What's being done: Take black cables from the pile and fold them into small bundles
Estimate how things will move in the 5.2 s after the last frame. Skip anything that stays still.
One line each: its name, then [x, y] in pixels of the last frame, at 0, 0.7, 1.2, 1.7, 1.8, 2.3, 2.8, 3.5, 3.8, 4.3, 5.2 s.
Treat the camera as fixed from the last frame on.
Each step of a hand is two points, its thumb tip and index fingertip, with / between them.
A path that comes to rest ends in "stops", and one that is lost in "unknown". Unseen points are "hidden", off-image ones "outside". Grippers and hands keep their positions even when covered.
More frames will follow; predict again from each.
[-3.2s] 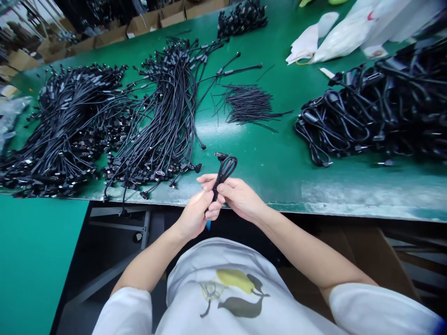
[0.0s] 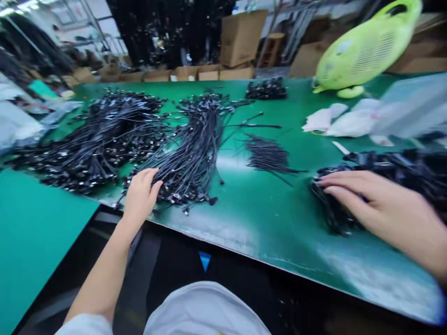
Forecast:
black cable: hidden [160, 137] [131, 62] [215, 143] [213, 157] [209, 224] [174, 217] [206, 229] [204, 217] [220, 231] [231, 243]
left hand: [160, 180]/[159, 169] [145, 156]/[147, 149] [63, 119]/[78, 121] [96, 170]/[100, 172] [100, 172]/[99, 174] [200, 244]/[208, 239] [129, 204]/[142, 199] [196, 233]/[203, 238] [193, 221]/[200, 234] [224, 248]/[222, 250] [235, 242]/[232, 256]
right hand: [336, 189]/[319, 186] [169, 122]/[170, 124] [183, 6]/[209, 28] unknown

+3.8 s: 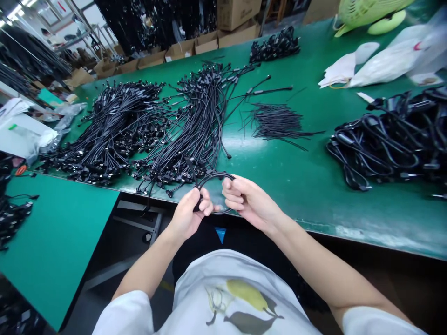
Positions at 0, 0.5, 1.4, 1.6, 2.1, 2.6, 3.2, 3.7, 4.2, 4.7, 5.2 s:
black cable: [213, 186] [231, 197] [242, 206] [229, 194] [224, 185] [235, 205] [240, 211] [238, 194] [225, 185] [230, 194] [248, 209]
left hand: [203, 190]/[211, 202] [235, 212]/[235, 216] [245, 205]/[244, 218] [233, 190]/[235, 201] [228, 178]/[232, 186] [237, 208]/[233, 220] [236, 211]/[232, 220] [232, 194]/[230, 207] [227, 187]/[226, 199] [230, 197]/[230, 208] [245, 213]/[251, 221]
right hand: [229, 177]/[230, 190] [223, 181]/[227, 179] [235, 167]/[238, 172] [249, 171]/[244, 164] [228, 203]/[230, 201] [243, 205]/[243, 205] [241, 214]/[247, 214] [262, 171]/[261, 167] [309, 146]/[309, 146] [304, 158]/[300, 162] [259, 200]/[250, 203]

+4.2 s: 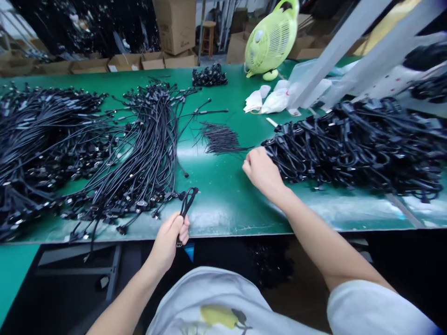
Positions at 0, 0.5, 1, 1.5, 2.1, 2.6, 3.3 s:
black cable: [185, 210] [190, 221] [210, 235] [209, 244] [212, 242] [200, 249] [193, 218]
left hand: [187, 214]/[188, 225] [190, 227]/[193, 236] [207, 241]/[215, 244] [210, 252]/[211, 261] [211, 244]/[219, 252] [206, 236]/[203, 251] [196, 225]/[195, 237]
right hand: [246, 161]/[246, 160] [244, 171]/[243, 173] [217, 228]/[210, 229] [217, 208]/[213, 221] [213, 207]/[217, 224] [207, 252]/[200, 236] [241, 168]/[240, 168]

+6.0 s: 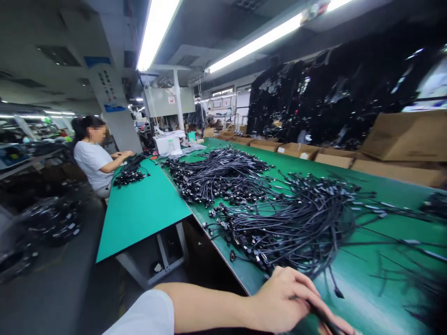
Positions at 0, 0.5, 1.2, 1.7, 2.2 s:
black cable: [318, 315] [295, 334] [316, 314] hidden hidden
left hand: [314, 315]/[334, 326] [308, 300]/outside outside/[335, 334] outside outside

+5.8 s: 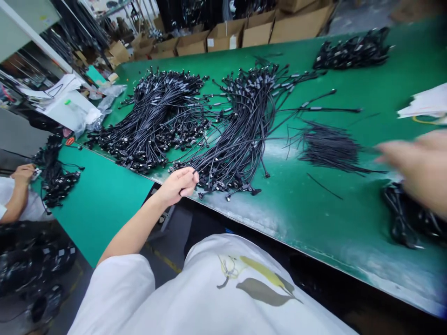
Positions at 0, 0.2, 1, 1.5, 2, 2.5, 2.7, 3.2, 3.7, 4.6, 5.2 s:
black cable: [279, 166] [255, 206] [246, 205] [260, 197] [260, 200] [270, 208] [266, 209] [262, 227] [286, 209] [297, 217] [282, 229]
left hand: [196, 171]/[198, 180] [228, 179]/[233, 180] [232, 177]/[238, 175] [249, 179]/[251, 196] [266, 217]/[254, 220] [271, 204]/[276, 222] [278, 206]/[269, 218] [274, 224]/[258, 234] [288, 214]/[273, 223] [286, 210]/[284, 233] [296, 228]/[295, 241]

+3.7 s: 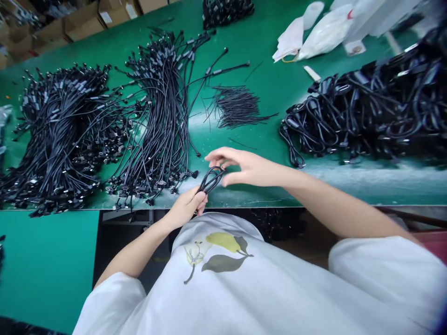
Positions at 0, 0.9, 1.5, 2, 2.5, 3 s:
black cable: [207, 186] [208, 195] [208, 207] [209, 201] [207, 183] [204, 176]
left hand: [208, 191]/[206, 202] [200, 192]/[211, 209] [209, 206]/[218, 212] [214, 204]/[212, 210] [206, 184]/[207, 192] [205, 175]/[209, 174]
right hand: [214, 185]/[206, 172] [219, 187]/[215, 180] [218, 196]/[222, 192] [217, 202]/[221, 203] [236, 158]/[236, 153] [214, 175]/[215, 176]

